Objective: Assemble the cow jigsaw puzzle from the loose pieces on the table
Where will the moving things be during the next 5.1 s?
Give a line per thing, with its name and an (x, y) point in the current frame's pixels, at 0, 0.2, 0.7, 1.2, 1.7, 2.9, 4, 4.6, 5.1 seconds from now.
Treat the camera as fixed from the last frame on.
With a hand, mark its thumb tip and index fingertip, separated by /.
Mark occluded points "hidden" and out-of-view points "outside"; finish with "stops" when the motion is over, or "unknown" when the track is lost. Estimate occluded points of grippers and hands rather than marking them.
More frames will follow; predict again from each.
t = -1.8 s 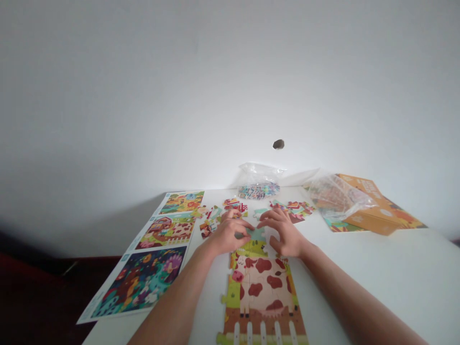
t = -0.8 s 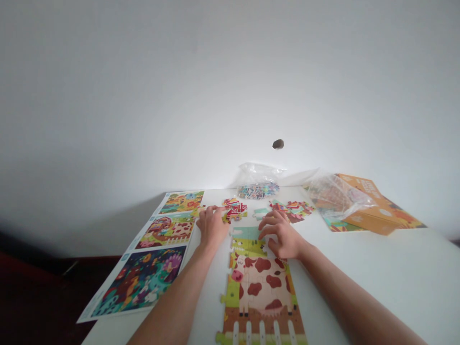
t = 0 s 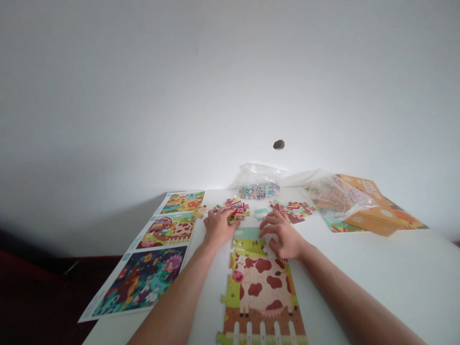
left hand: (237, 221)/(235, 211) (236, 220)/(233, 209) (235, 219)/(229, 209) (221, 220)/(220, 211) (214, 219)/(215, 208) (220, 217)/(215, 207) (247, 235)/(249, 226) (244, 234)/(248, 221) (239, 234)/(254, 230)
right hand: (276, 244)/(260, 240) (276, 244)/(260, 241) (276, 244)/(261, 241) (277, 233)/(265, 230) (277, 233)/(264, 230) (284, 219)/(279, 218) (271, 225)/(267, 217) (272, 224)/(268, 218) (272, 224)/(270, 225)

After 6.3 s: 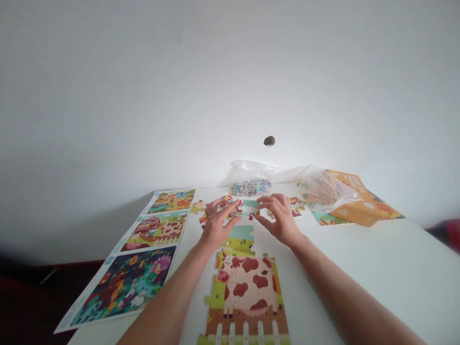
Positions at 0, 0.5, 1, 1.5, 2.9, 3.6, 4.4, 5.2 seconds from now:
puzzle piece with sky and white cloud: (249, 209) (248, 211) (264, 195) (267, 195) (252, 228) stops
left hand: (239, 216)/(239, 200) (236, 212)/(239, 209) (247, 251)/(250, 236) (240, 248)/(244, 234) stops
right hand: (257, 216)/(260, 209) (256, 219)/(258, 211) (269, 204)/(268, 197) (273, 203)/(271, 196) (259, 234)/(258, 230) (260, 234)/(258, 231) (259, 236)/(255, 229) (273, 213)/(270, 209)

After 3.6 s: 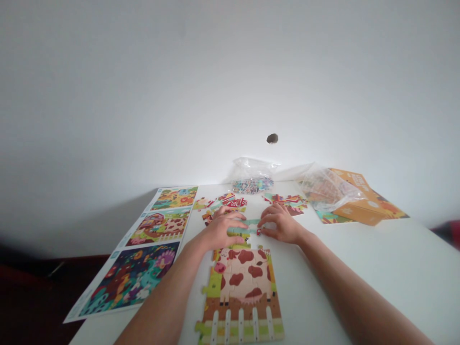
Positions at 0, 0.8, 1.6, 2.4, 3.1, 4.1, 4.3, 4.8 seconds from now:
left hand: (244, 242)/(248, 229) (244, 243)/(248, 230) (244, 243)/(248, 230) (245, 243)/(249, 231) (243, 240)/(248, 231) (209, 213)/(212, 205) (208, 210)/(214, 202) (213, 221)/(222, 205)
right hand: (261, 232)/(259, 229) (260, 234)/(257, 226) (275, 211)/(272, 207) (277, 210)/(276, 207) (277, 210)/(278, 209) (280, 211)/(277, 209) (280, 211)/(277, 208) (292, 209)/(289, 201)

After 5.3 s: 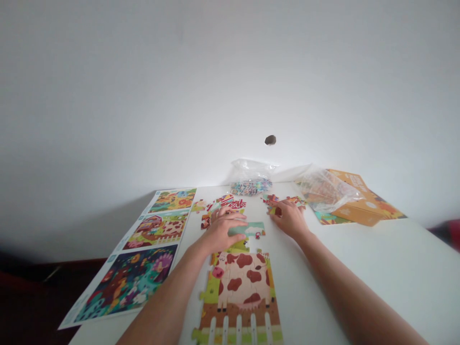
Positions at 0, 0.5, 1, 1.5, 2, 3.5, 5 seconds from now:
left hand: (244, 236)/(248, 226) (245, 242)/(249, 232) (244, 242)/(249, 233) (244, 242)/(248, 234) (245, 243)/(249, 233) (223, 217)/(231, 211) (227, 216)/(220, 210)
right hand: (273, 214)/(271, 207) (273, 214)/(272, 209) (279, 208)/(282, 201) (283, 208)/(283, 198) (283, 209)/(289, 200) (272, 214)/(268, 212) (266, 222)/(260, 215)

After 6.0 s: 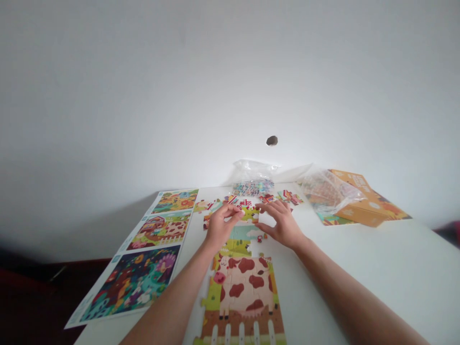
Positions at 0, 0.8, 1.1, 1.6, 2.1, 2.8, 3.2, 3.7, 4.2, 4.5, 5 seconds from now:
partly assembled cow puzzle: (242, 288) (242, 288) (242, 288) (242, 289) (241, 274) stops
puzzle piece with sky and white cloud: (255, 233) (255, 233) (255, 233) (256, 232) (254, 227) (252, 220) stops
puzzle piece with sky and hilltop: (236, 233) (236, 233) (236, 233) (235, 229) (233, 224) (236, 221) stops
green field puzzle piece: (249, 216) (251, 212) (252, 214) (254, 212) (255, 224) (254, 234) stops
left hand: (242, 213)/(239, 213) (245, 221)/(245, 204) (245, 221)/(245, 205) (245, 237)/(244, 209) (239, 226)/(238, 210) (242, 234)/(243, 235) (243, 235)/(243, 236) (244, 239)/(247, 239) stops
right hand: (257, 223)/(256, 208) (260, 222)/(259, 205) (261, 223)/(259, 206) (262, 222)/(262, 205) (264, 233)/(262, 216) (263, 244)/(261, 226) (262, 245)/(260, 227) (261, 244)/(259, 227) (267, 234)/(259, 220) (264, 236)/(256, 223) (262, 241)/(256, 233)

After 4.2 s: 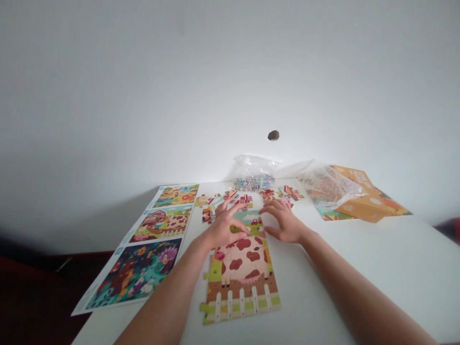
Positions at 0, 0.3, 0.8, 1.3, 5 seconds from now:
partly assembled cow puzzle: (241, 264) (241, 264) (241, 264) (240, 264) (273, 267)
puzzle piece with sky and white cloud: (252, 215) (252, 215) (252, 215) (252, 215) (276, 220)
puzzle piece with sky and hilltop: (237, 215) (237, 215) (237, 215) (232, 217) (256, 222)
green field puzzle piece: (255, 229) (255, 229) (254, 230) hidden (279, 234)
left hand: (245, 234)/(248, 234) (245, 235)/(248, 235) (243, 234)/(248, 235) (220, 214)/(234, 205) (240, 228)/(249, 227)
right hand: (267, 229)/(260, 215) (264, 231)/(257, 218) (262, 235)/(256, 228) (243, 270)/(235, 233) unknown

